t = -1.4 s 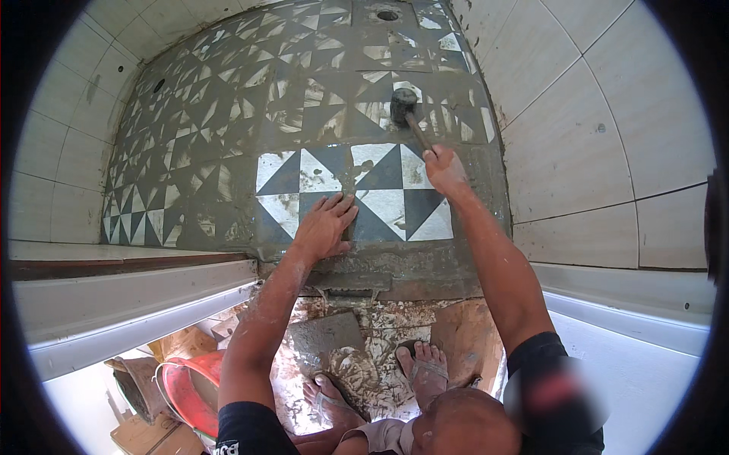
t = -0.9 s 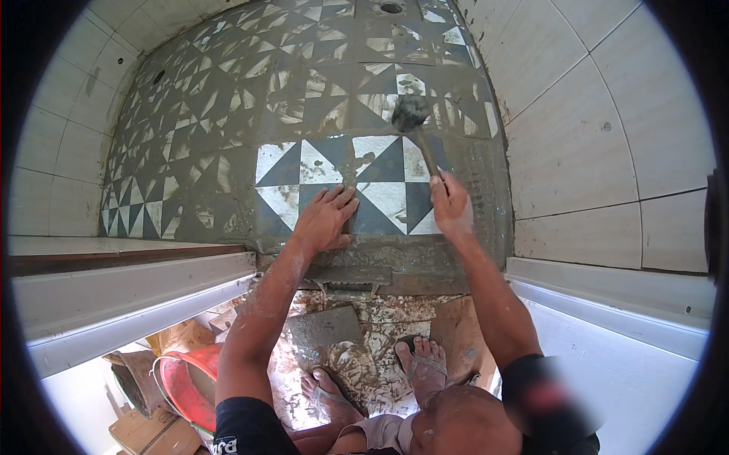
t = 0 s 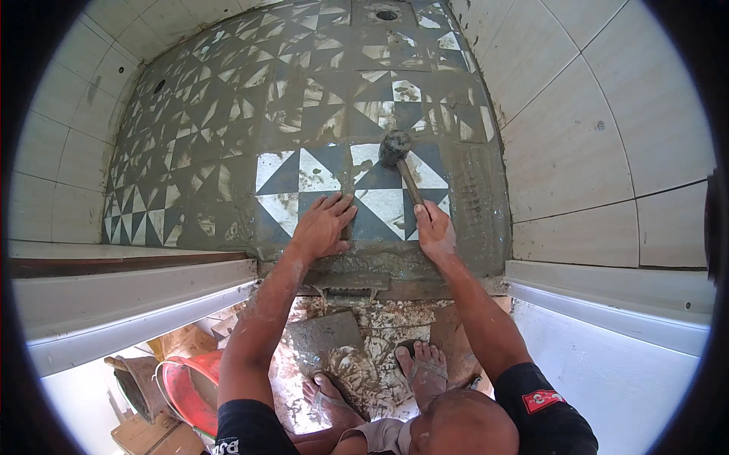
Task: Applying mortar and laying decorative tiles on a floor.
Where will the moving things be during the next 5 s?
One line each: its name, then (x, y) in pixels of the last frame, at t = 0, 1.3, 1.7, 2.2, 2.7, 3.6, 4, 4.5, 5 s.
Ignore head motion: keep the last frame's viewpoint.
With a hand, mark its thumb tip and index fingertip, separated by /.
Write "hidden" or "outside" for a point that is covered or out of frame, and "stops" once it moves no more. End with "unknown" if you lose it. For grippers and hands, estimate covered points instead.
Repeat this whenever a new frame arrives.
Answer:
rubber mallet with wooden handle: (401, 162) (396, 32) (398, 31) (390, 43) (411, 45) (406, 55) (413, 75) (423, 198) (408, 219)
right hand: (420, 205)/(419, 204) (415, 55)/(418, 55) (426, 52)/(429, 52) (425, 46)/(429, 53) (440, 61)/(442, 61) (430, 69)/(436, 73) (439, 114)/(443, 111) (447, 258)/(446, 243) (438, 273)/(441, 255)

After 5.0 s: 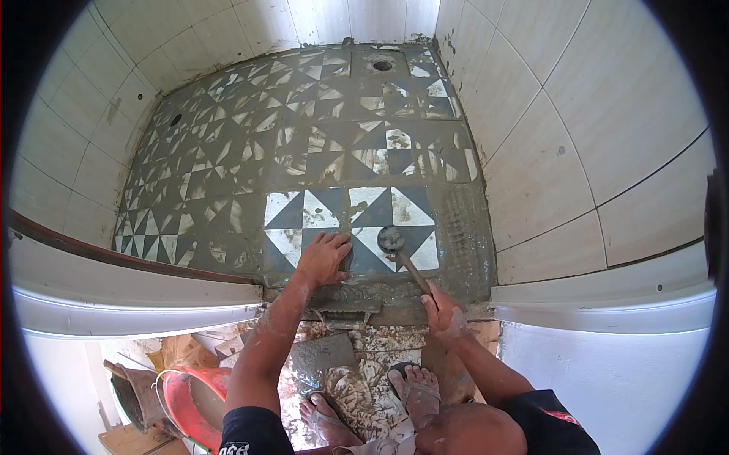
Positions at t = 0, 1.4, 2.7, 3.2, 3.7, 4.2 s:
rubber mallet with wooden handle: (399, 253) (401, 143) (385, 98) (379, 102) (392, 120) (403, 182)
right hand: (427, 300)/(430, 285) (418, 172)/(422, 178) (404, 119)/(404, 123) (400, 117)/(398, 120) (406, 152)/(407, 146) (415, 253)/(421, 235)

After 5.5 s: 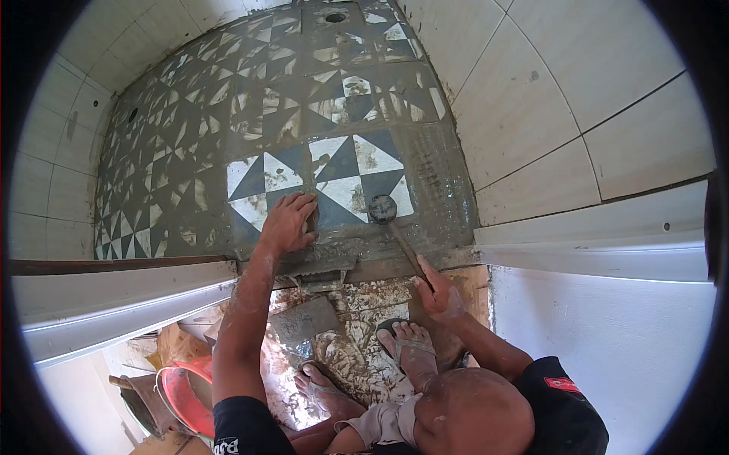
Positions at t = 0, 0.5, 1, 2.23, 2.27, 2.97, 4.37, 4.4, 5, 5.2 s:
rubber mallet with wooden handle: (392, 224) (380, 165) (370, 150) (367, 145) (368, 145) (424, 241) (459, 327) (455, 329) (458, 323) (458, 323)
notched steel trowel: (318, 272) (318, 272) (318, 272) (318, 272) (318, 272) (318, 272) (318, 272) (318, 272) (314, 253) (305, 243)
left hand: (310, 237)/(314, 202) (342, 213)/(328, 172) (347, 210)/(329, 171) (352, 205)/(330, 169) (352, 205)/(330, 169) (311, 240)/(317, 213) (280, 227)/(281, 199) (286, 227)/(288, 198) (270, 291)/(254, 260) (266, 307)/(249, 274)
right hand: (420, 281)/(422, 256) (410, 231)/(412, 208) (398, 211)/(399, 187) (396, 204)/(399, 182) (397, 206)/(400, 183) (436, 293)/(441, 289) (457, 328)/(463, 321) (451, 319)/(455, 313) (303, 283)/(312, 268) (320, 266)/(331, 253)

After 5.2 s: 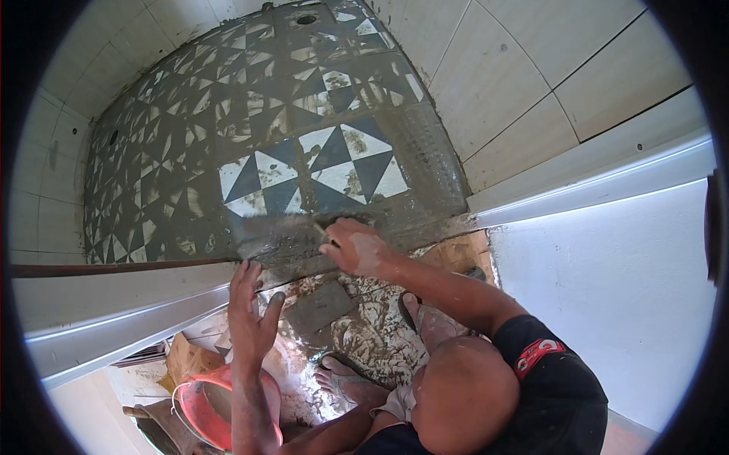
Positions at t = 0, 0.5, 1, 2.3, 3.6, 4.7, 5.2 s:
notched steel trowel: (308, 231) (402, 140) (402, 143) (405, 144) (404, 138) (405, 150) (418, 152)
left hand: (279, 298)/(258, 266) (280, 301)/(260, 269) (280, 306)/(262, 275) (281, 311)/(265, 282) stops
right hand: (326, 252)/(334, 239) (396, 159)/(407, 157) (395, 161)/(406, 160) (393, 160)/(404, 160) (398, 153)/(407, 152) (394, 167)/(405, 168) (407, 168)/(418, 169)

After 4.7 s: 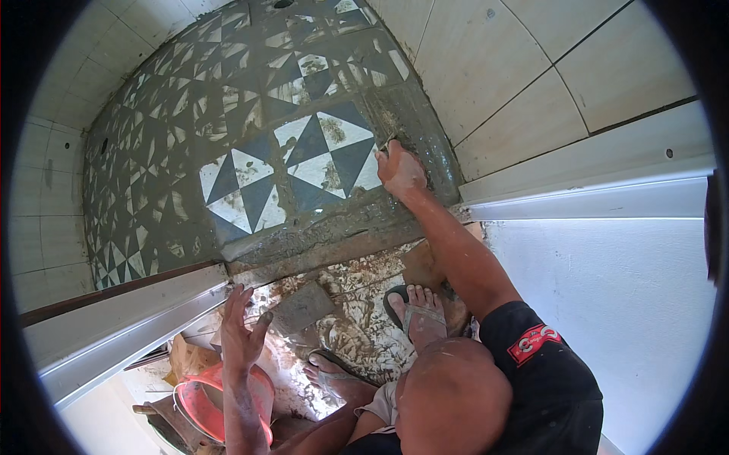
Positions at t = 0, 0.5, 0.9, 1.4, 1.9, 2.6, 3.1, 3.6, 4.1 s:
notched steel trowel: (390, 135) (405, 136) (427, 136) (413, 104) (418, 126) (427, 123) (399, 128) (435, 132) (414, 133)
right hand: (379, 154)/(392, 154) (393, 155)/(407, 154) (413, 151)/(425, 150) (409, 124)/(420, 119) (406, 144)/(420, 141) (413, 140)/(428, 138) (386, 147)/(401, 143) (421, 147)/(435, 146) (394, 146)/(410, 142)

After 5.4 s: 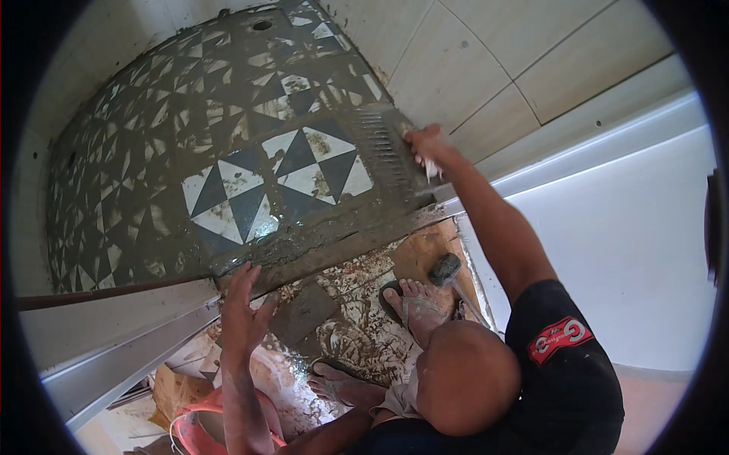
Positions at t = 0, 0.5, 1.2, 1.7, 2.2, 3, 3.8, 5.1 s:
notched steel trowel: (420, 156) (414, 138) (439, 236) (436, 232) (403, 157) (406, 150) (396, 157) (392, 153)
left hand: (270, 304)/(256, 268) (265, 314)/(252, 278) (275, 313)/(263, 276) (270, 317)/(261, 280) (270, 318)/(259, 281) (271, 321)/(260, 286) (267, 322)/(257, 288) (266, 332)/(252, 300)
right hand: (403, 138)/(412, 148) (408, 116)/(410, 124) (438, 211)/(442, 226) (427, 208)/(432, 220) (396, 164)/(408, 161) (394, 160)/(405, 153) (396, 149)/(406, 150) (392, 144)/(399, 143)

